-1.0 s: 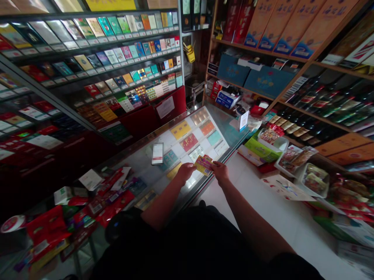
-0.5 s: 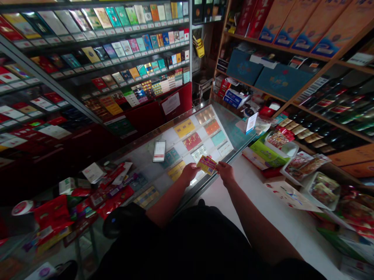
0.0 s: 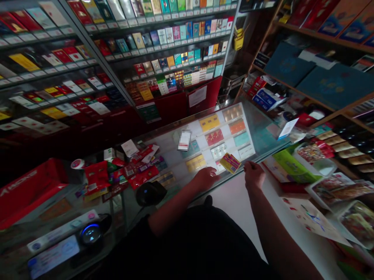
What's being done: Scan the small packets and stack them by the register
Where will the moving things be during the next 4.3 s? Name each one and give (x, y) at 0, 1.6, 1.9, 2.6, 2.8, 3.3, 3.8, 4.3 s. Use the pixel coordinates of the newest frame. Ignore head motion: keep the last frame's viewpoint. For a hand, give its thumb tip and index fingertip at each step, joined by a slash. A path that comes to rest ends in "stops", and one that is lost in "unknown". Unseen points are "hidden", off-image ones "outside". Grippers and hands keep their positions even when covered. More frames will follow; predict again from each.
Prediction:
long purple candy packet: (153, 163) (150, 165) (150, 164) (148, 163) (146, 161) (152, 152) (164, 158) (168, 170)
left hand: (220, 177)/(218, 173) (137, 173)/(139, 172) (137, 171)/(136, 171) (134, 168)/(134, 170) (132, 163)/(129, 166) (136, 153)/(134, 153) (151, 154)/(149, 154) (157, 166)/(156, 165)

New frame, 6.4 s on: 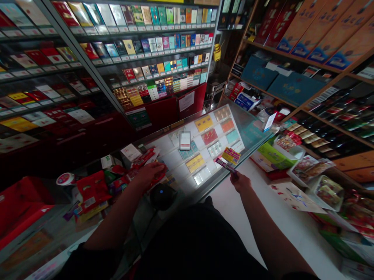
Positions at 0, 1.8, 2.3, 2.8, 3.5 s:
small white box: (130, 152) hidden (131, 154) (134, 150) (165, 153)
right hand: (236, 172)/(237, 171) (144, 152)/(140, 152) (139, 156)/(133, 155) (143, 154)/(132, 149) (174, 159)/(168, 153)

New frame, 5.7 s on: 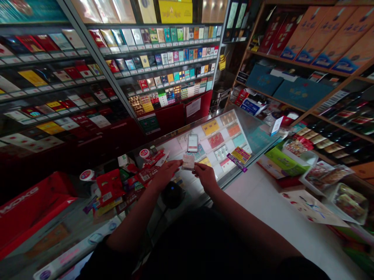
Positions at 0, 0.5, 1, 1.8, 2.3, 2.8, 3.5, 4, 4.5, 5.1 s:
small white box: (188, 163) (193, 161) (204, 160) (226, 168) (231, 165) (235, 161) stops
left hand: (181, 162)/(185, 162) (191, 165)/(193, 163) (206, 165)/(207, 165) (235, 169)/(232, 171) (241, 166)/(236, 167) (246, 160)/(241, 161) (246, 164)/(241, 162) (187, 157)/(184, 156) (149, 155)/(145, 152) (148, 154)/(142, 153)
right hand: (194, 166)/(192, 164) (200, 166)/(198, 163) (213, 165)/(209, 162) (237, 169)/(233, 167) (243, 168)/(238, 166) (245, 166)/(240, 164) (246, 164)/(242, 163) (212, 163)/(208, 162) (181, 163)/(178, 159) (181, 163)/(178, 159)

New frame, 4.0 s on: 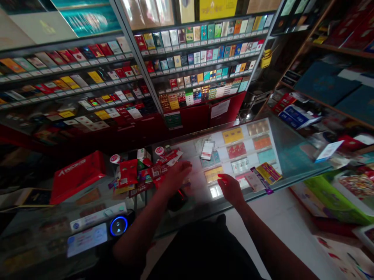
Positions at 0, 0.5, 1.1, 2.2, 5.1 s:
small gum bottle with pink and white lid: (160, 152) (160, 151) (161, 150) (180, 160) (195, 174)
left hand: (192, 168)/(191, 165) (162, 154)/(159, 150) (161, 152)/(158, 150) (174, 159)/(176, 158) unknown
right hand: (220, 179)/(218, 176) (188, 170)/(187, 165) (188, 170)/(187, 165) (184, 166)/(185, 157) (201, 180)/(200, 177)

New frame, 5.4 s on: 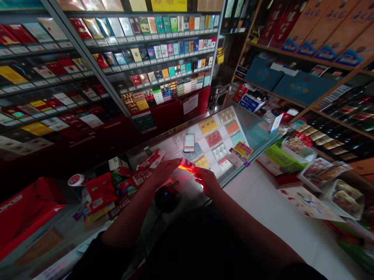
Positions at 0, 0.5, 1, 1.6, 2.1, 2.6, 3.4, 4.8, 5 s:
small gum bottle with pink and white lid: (187, 166) (201, 165) (224, 161) (240, 157) stops
slim candy stick pack: (148, 151) (148, 151) hidden hidden hidden hidden (144, 148) (170, 163) (172, 165)
left hand: (181, 162)/(184, 163) (199, 161)/(201, 163) (230, 161)/(230, 160) (245, 159)/(245, 156) (248, 162)/(247, 155) (252, 165)/(249, 158) (150, 149)/(148, 147) (165, 165)/(161, 159) (167, 168)/(164, 162)
right hand: (196, 170)/(194, 170) (207, 169)/(205, 171) (229, 165)/(228, 167) (241, 157)/(242, 161) unknown

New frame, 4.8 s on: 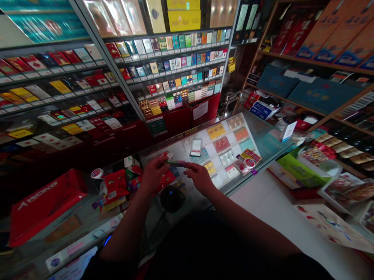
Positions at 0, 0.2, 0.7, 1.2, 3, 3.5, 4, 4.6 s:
slim candy stick pack: (176, 164) (178, 166) (183, 167) (188, 165) (186, 174) (187, 174) (187, 173) (192, 170)
left hand: (172, 165)/(169, 159) (173, 168)/(171, 162) (177, 169)/(177, 163) (181, 165)/(182, 164) (176, 170)/(179, 173) (176, 174)/(179, 174) (177, 171)/(181, 172) (181, 165)/(186, 166)
right hand: (187, 172)/(183, 164) (188, 173)/(186, 167) (191, 173)/(188, 169) (196, 173)/(194, 167) (195, 181)/(192, 177) (195, 183)/(192, 179) (196, 180)/(193, 178) (199, 175)/(198, 173)

